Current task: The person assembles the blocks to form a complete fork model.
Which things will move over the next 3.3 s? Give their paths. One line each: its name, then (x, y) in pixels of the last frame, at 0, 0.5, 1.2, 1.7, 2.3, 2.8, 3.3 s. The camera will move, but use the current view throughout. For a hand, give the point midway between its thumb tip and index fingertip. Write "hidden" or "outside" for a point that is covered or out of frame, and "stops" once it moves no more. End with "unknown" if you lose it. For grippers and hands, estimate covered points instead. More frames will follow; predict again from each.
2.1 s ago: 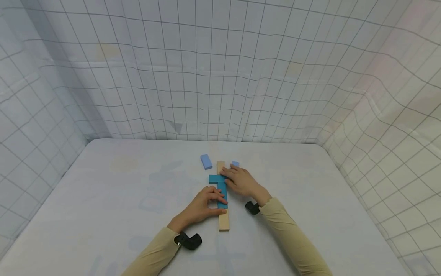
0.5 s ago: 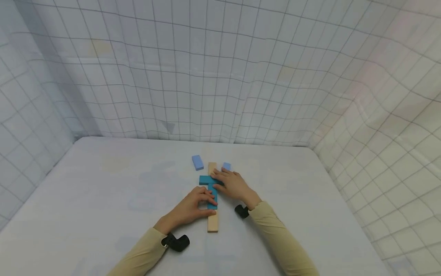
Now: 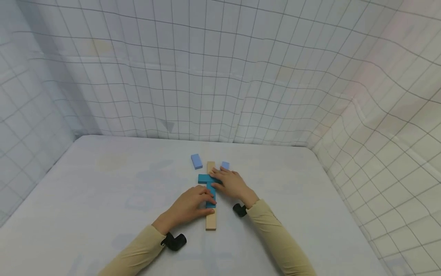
left hand: (208, 208) (199, 183) (188, 158) (190, 160) (190, 163) stops

